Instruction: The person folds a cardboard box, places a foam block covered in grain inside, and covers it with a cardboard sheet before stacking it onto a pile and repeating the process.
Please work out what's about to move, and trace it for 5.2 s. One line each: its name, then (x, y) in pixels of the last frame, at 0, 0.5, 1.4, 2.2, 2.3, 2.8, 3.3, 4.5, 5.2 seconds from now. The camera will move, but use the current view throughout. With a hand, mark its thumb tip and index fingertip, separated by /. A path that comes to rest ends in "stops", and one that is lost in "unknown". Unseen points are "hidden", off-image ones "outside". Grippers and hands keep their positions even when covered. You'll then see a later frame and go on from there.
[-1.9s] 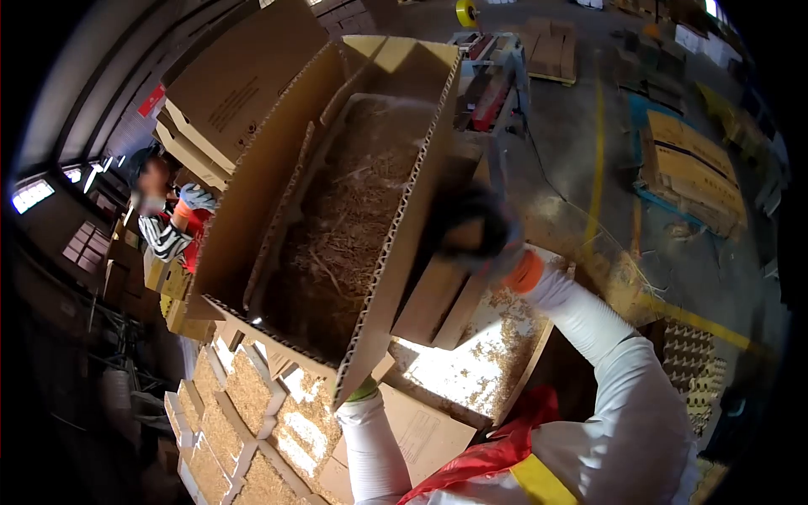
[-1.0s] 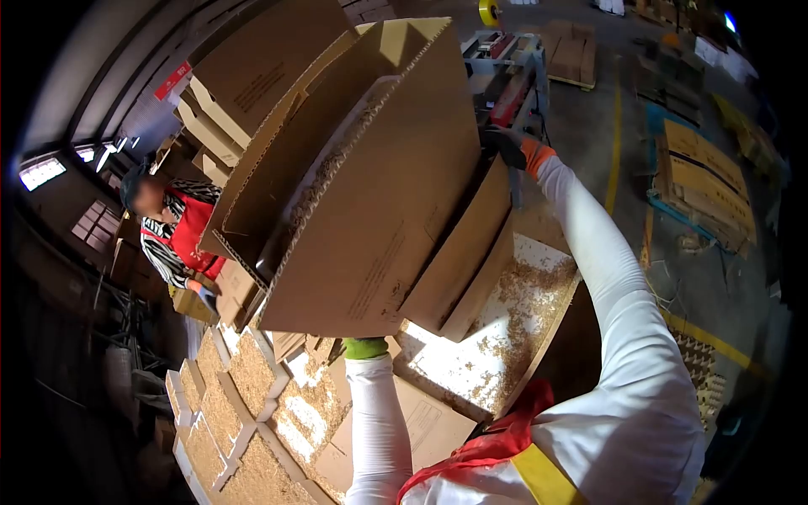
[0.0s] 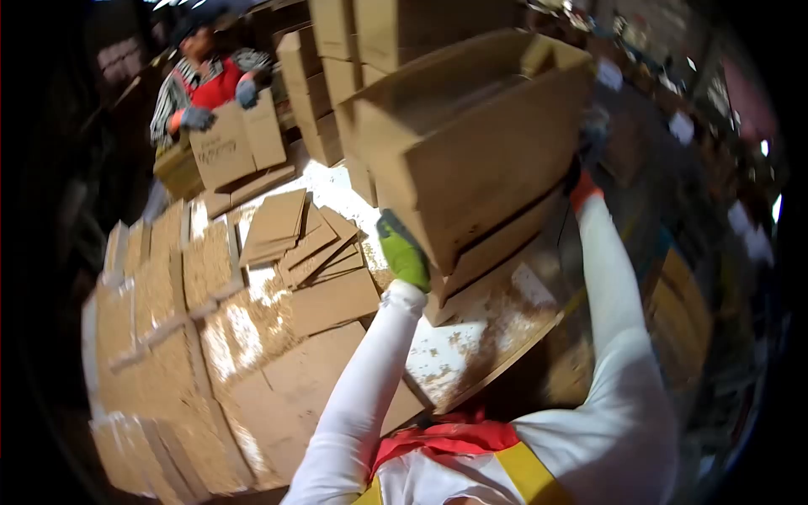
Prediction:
brown cardboard box: (467, 145) (459, 158) (453, 133) (454, 174) stops
brown cardboard box: (309, 398) (309, 398) (309, 398) (309, 398) (309, 398) (324, 407) (252, 375) (237, 417) (211, 424)
left hand: (384, 212)/(390, 205) (371, 216)/(377, 198) (379, 260)/(377, 225) (422, 285)/(371, 237) (340, 341)/(307, 315) (275, 481)/(239, 457) (225, 409)/(190, 370) (214, 440)/(192, 419) (230, 494)/(187, 464)
right hand: (556, 152)/(549, 146) (567, 147)/(559, 143) (550, 164)/(542, 157) (574, 192)/(570, 183) (577, 216)/(573, 209) (387, 397)/(404, 368) (226, 370)/(232, 338) (255, 427)/(228, 401) (303, 405)/(314, 386)

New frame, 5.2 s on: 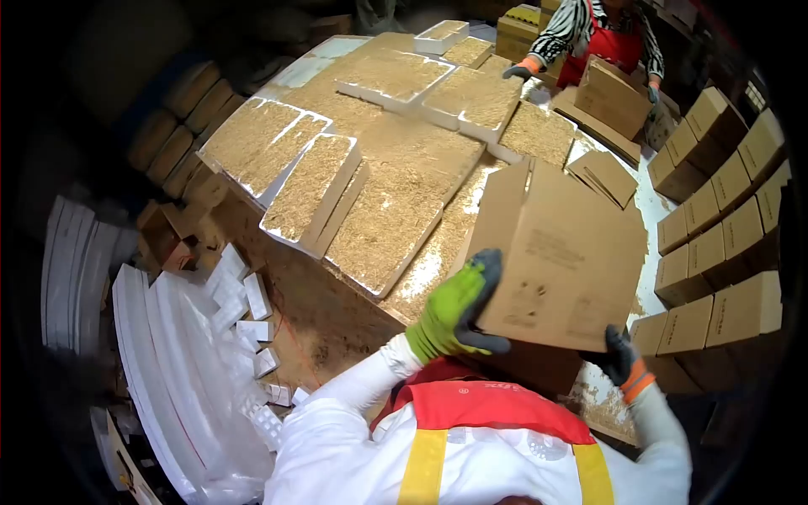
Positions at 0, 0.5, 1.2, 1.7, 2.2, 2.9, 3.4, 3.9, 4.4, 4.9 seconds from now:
brown cardboard box: (555, 259) (482, 284) (442, 260) (482, 318) (482, 318) (508, 305) (463, 286) (463, 286) (507, 339) (503, 338)
grain-covered foam block: (312, 187) (312, 187) (328, 196) (533, 284) (525, 287) (489, 306) hidden hidden hidden hidden
grain-covered foam block: (341, 208) (341, 208) (341, 208) (341, 208) (341, 208) (341, 208) (324, 202) (547, 262) (506, 331) (506, 331)
flat cardboard sheet: (597, 269) (597, 269) (597, 269) (597, 269) (597, 269) (597, 269) (597, 269) (597, 269) (597, 269) (605, 231)
left hand: (502, 327)/(488, 255) (459, 291)/(437, 275) (452, 274)/(437, 247) (439, 281)/(438, 257) (446, 281)/(443, 252) (456, 290)/(441, 250) (302, 244)/(289, 246) (429, 262)/(425, 217) (446, 293)/(439, 246) (447, 280)/(451, 245)
right hand: (614, 328)/(599, 318) (506, 181)/(505, 161) (376, 174)/(382, 158) (627, 311)/(627, 283) (608, 310)/(616, 306) (563, 293)/(589, 298) (340, 160)/(361, 154) (652, 257)/(661, 255) (623, 289)/(632, 289) (632, 254)/(637, 235)

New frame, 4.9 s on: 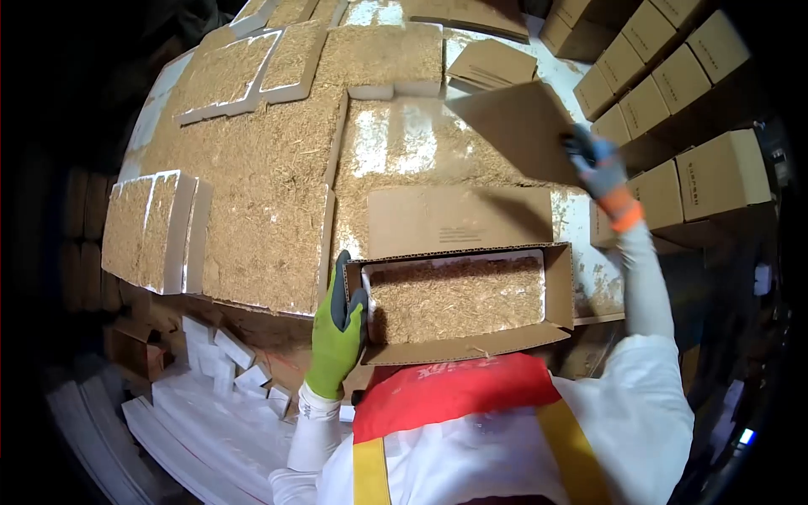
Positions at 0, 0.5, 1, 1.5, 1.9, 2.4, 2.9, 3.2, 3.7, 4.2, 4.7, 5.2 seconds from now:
brown cardboard box: (457, 303) (459, 294) (453, 300) (447, 286) (480, 235) hidden hidden hidden hidden hidden hidden (701, 24)
grain-covered foam block: (454, 299) (454, 299) (497, 298) (536, 296) hidden hidden hidden hidden hidden hidden hidden hidden
flat cardboard sheet: (520, 130) (409, 297) (441, 301) (443, 291) (447, 235) hidden hidden hidden hidden hidden hidden hidden
left hand: (358, 301)/(342, 259) (354, 294)/(341, 256) (345, 285)/(344, 253) (370, 301)/(364, 276) (354, 256)/(365, 225) unknown
right hand: (566, 156)/(564, 130) (518, 311)/(479, 286) (460, 334)/(448, 314) (577, 279)/(569, 249) (629, 247)/(617, 221) unknown

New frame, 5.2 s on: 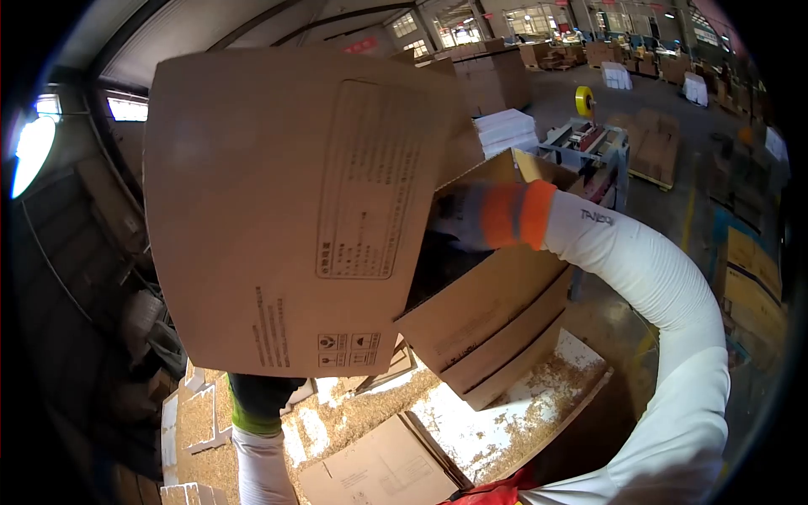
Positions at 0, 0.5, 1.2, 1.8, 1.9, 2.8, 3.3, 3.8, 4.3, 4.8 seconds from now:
brown cardboard box: (486, 284) (486, 284) (486, 284) (486, 284) (486, 284) (460, 234) (467, 238) (447, 238) stops
brown cardboard box: (502, 335) (502, 335) (502, 335) (502, 335) (502, 335) (487, 288) (482, 283) (469, 287) stops
brown cardboard box: (511, 366) (511, 366) (511, 366) (511, 366) (511, 366) (504, 325) (491, 320) (479, 326) stops
brown cardboard box: (297, 215) (313, 217) (418, 182) (426, 168) (416, 162) (419, 147) (434, 143) (409, 167) stops
brown cardboard box: (376, 467) (376, 467) (376, 467) (376, 467) (376, 467) (376, 467) (376, 467) (376, 467) (351, 493) (347, 494)
left hand: (268, 357)/(270, 335) (276, 368)/(269, 347) (290, 309)/(300, 296) (283, 208)/(321, 229) (307, 240)/(323, 231) (470, 350)/(429, 342) (472, 333)/(435, 325) (330, 454)/(316, 446) outside (294, 502)/(266, 473)
right hand: (447, 234)/(418, 223) (469, 260)/(437, 237) (596, 174)/(583, 159) (582, 185)/(585, 164) (580, 187)/(586, 165) (549, 184)/(556, 161) (539, 175)/(544, 153) (513, 316)/(534, 293) (390, 489)/(399, 473) (295, 476)/(304, 452)

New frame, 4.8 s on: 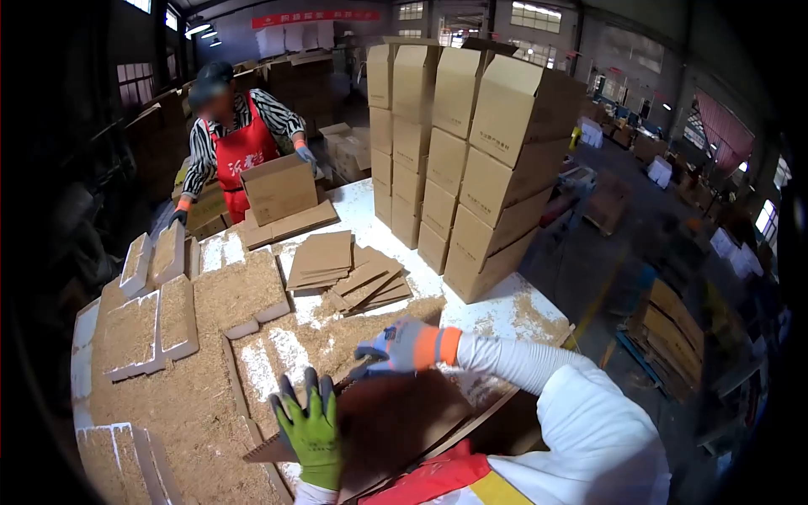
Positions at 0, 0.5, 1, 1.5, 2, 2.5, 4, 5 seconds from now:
brown cardboard box: (379, 417) (338, 405) (324, 411) (332, 424) (342, 397) (339, 441) (394, 444) (335, 440)
grain-covered foam block: (243, 474) (243, 474) (243, 474) (243, 474) (243, 474) (243, 474) (319, 427) (317, 451)
left hand: (350, 424)/(323, 380) (343, 462)/(323, 441) (299, 443)/(295, 425) (291, 436)/(254, 443) (284, 481)/(254, 463) (256, 494)/(249, 501) (253, 468)/(237, 449) (221, 428)/(229, 429)
right hand: (366, 378)/(364, 348) (312, 386)/(299, 365) (384, 413)/(365, 390) (361, 371)/(341, 337) (426, 394)/(417, 368) (379, 394)/(366, 356) (392, 339)/(372, 333) (361, 380)/(354, 376)

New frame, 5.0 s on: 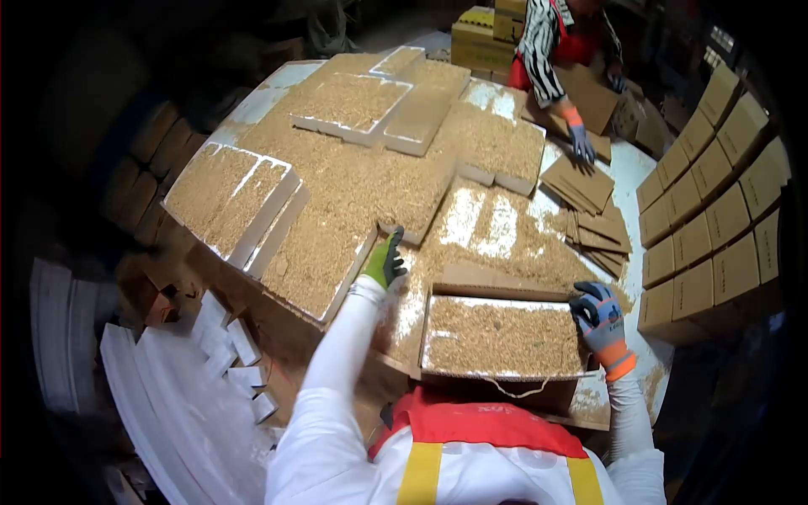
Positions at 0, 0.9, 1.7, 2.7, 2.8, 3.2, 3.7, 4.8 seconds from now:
brown cardboard box: (505, 338) (501, 333) (547, 348) (510, 345) (520, 339) (506, 345) stops
grain-covered foam block: (412, 192) (402, 200) (491, 341) (500, 346) stops
flat cardboard sheet: (602, 227) (602, 227) (602, 227) (598, 219) (601, 205) (567, 237) (514, 200) (503, 305)
flat cardboard sheet: hidden hidden hidden (602, 222) (606, 209) (571, 246) (498, 240) (456, 258)
left hand: (395, 235)/(396, 240) (344, 226)/(353, 216) (418, 335)/(426, 309) (459, 354)/(470, 314) (473, 353)/(482, 311) (527, 236)/(516, 176) (444, 233)/(448, 215) (449, 310)/(465, 292)
right hand: (577, 314)/(578, 307) (574, 307)/(576, 297) (610, 294)/(602, 284) (617, 217)/(618, 208) (636, 207)/(637, 197) (607, 213)/(605, 204) (555, 232)/(559, 212) (551, 317)/(544, 304)

